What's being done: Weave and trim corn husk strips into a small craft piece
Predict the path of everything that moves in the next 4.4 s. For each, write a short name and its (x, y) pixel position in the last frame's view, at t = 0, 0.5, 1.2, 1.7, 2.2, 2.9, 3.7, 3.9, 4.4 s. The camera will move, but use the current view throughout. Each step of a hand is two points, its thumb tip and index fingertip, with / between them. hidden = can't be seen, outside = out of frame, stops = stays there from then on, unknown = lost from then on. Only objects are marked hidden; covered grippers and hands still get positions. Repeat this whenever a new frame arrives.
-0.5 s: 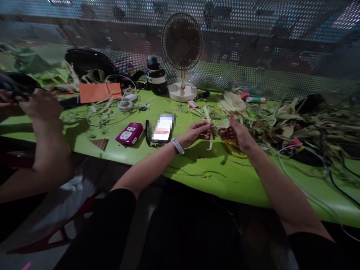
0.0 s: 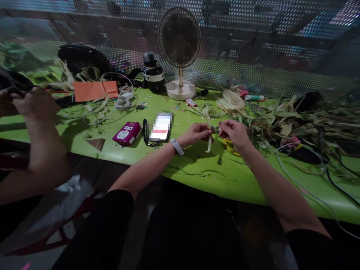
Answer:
woven corn husk piece: (210, 130) (208, 129) (215, 137) (214, 128) (215, 131) (214, 140) (209, 130) (211, 118) (216, 120)
left hand: (216, 132)/(211, 134) (214, 129)/(208, 132) (219, 142)/(212, 140) (212, 128)/(210, 123) (215, 131)/(213, 130) (218, 145)/(215, 146) (214, 132)/(208, 133) (195, 106)/(193, 110) (211, 123)/(207, 131)
right hand: (218, 121)/(221, 128) (215, 124)/(219, 128) (213, 130)/(213, 131) (224, 117)/(221, 122) (218, 123)/(219, 124) (213, 129)/(215, 134) (213, 132)/(218, 137) (218, 119)/(220, 125) (224, 115)/(222, 117)

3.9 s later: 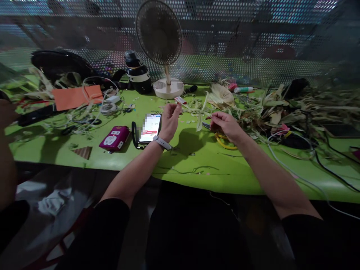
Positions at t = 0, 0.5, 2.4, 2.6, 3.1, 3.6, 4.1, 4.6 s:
woven corn husk piece: (200, 115) (205, 117) (201, 117) (203, 118) (205, 132) (205, 134) (200, 127) (203, 130)
left hand: (182, 104)/(182, 108) (199, 120)/(197, 128) (206, 130)/(204, 124) (207, 130)/(205, 128) (210, 135)/(204, 138) (209, 140)/(202, 140) (206, 132)/(203, 136) (207, 133)/(204, 140)
right hand: (207, 115)/(210, 121) (212, 110)/(211, 113) (203, 124)/(203, 125) (204, 122)/(205, 122) (203, 125)/(199, 127) (201, 124)/(200, 130) (203, 125)/(211, 132) (211, 118)/(209, 122)

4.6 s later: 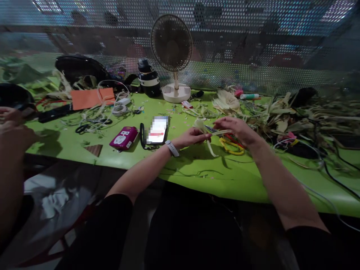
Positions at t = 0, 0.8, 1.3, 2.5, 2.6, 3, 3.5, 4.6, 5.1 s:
woven corn husk piece: (208, 133) (210, 141) (200, 119) (200, 122) (200, 121) (200, 117) (201, 122) (207, 120) (210, 129)
left hand: (213, 137)/(209, 144) (212, 143)/(211, 147) (202, 120)/(203, 125) (205, 129)/(203, 127) (206, 127)/(204, 129) (200, 118)/(197, 120) (204, 122)/(200, 121) (204, 128)/(205, 122) (211, 133)/(211, 127)
right hand: (217, 123)/(215, 127) (211, 125)/(210, 128) (206, 129)/(207, 133) (208, 132)/(206, 133) (210, 131)/(208, 132) (220, 121)/(218, 122) (205, 134)/(204, 135) (209, 127)/(212, 129) (211, 129)/(214, 130)

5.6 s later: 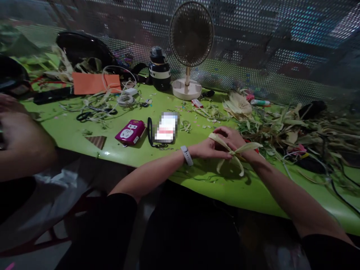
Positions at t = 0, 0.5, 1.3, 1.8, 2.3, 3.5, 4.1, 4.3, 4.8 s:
woven corn husk piece: (232, 153) (227, 171) (226, 176) (219, 152) (213, 122) (203, 121) (205, 122) stops
yellow and red scissors: (243, 145) (243, 145) (243, 145) (243, 145) (243, 145) (236, 136) stops
left hand: (234, 160)/(237, 155) (222, 177)/(232, 174) (222, 182)/(230, 180) (220, 153)/(220, 153) (218, 121)/(215, 118) (205, 112)/(202, 111) (208, 115)/(205, 116) (211, 116)/(206, 118) (211, 117)/(207, 119)
right hand: (215, 135)/(213, 134) (193, 134)/(191, 134) (193, 131)/(191, 127) (209, 117)/(210, 117) (221, 116)/(222, 118) (234, 142)/(240, 143) (237, 136)/(229, 150) stops

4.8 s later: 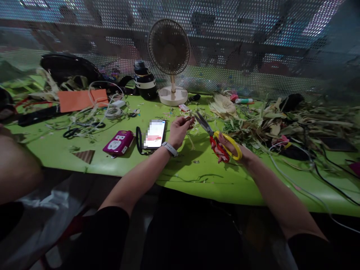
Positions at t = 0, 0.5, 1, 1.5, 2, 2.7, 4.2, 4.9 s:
yellow and red scissors: (215, 137) (215, 135) (212, 140) (208, 142) (209, 142) (213, 139) (220, 145) (220, 145)
left hand: (196, 119)/(193, 121) (197, 120)/(193, 124) (195, 120)/(192, 122) (196, 121)/(193, 122) (197, 121)/(194, 123) (191, 118)/(189, 116) (175, 108)/(180, 114) (191, 133)/(190, 129)
right hand: (217, 135)/(214, 148) (218, 133)/(213, 146) (216, 139)/(212, 151) (205, 147)/(210, 153) (204, 147)/(209, 153) (209, 146)/(213, 148) (195, 133)/(198, 132) (211, 130)/(211, 130)

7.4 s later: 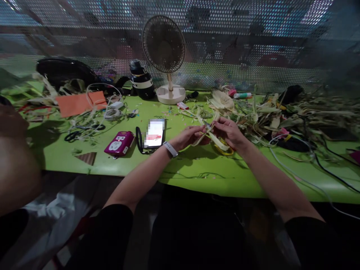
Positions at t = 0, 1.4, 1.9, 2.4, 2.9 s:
woven corn husk piece: (209, 131) (199, 117) (195, 117) (198, 119) (199, 119)
left hand: (205, 124)/(205, 133) (200, 121)/(199, 121) (198, 119)/(198, 120) (196, 119)/(198, 123) (202, 126)/(202, 125)
right hand: (214, 123)/(213, 125) (202, 131)/(203, 136) (199, 133)/(201, 139) (202, 135)/(195, 134) (201, 137)/(197, 137)

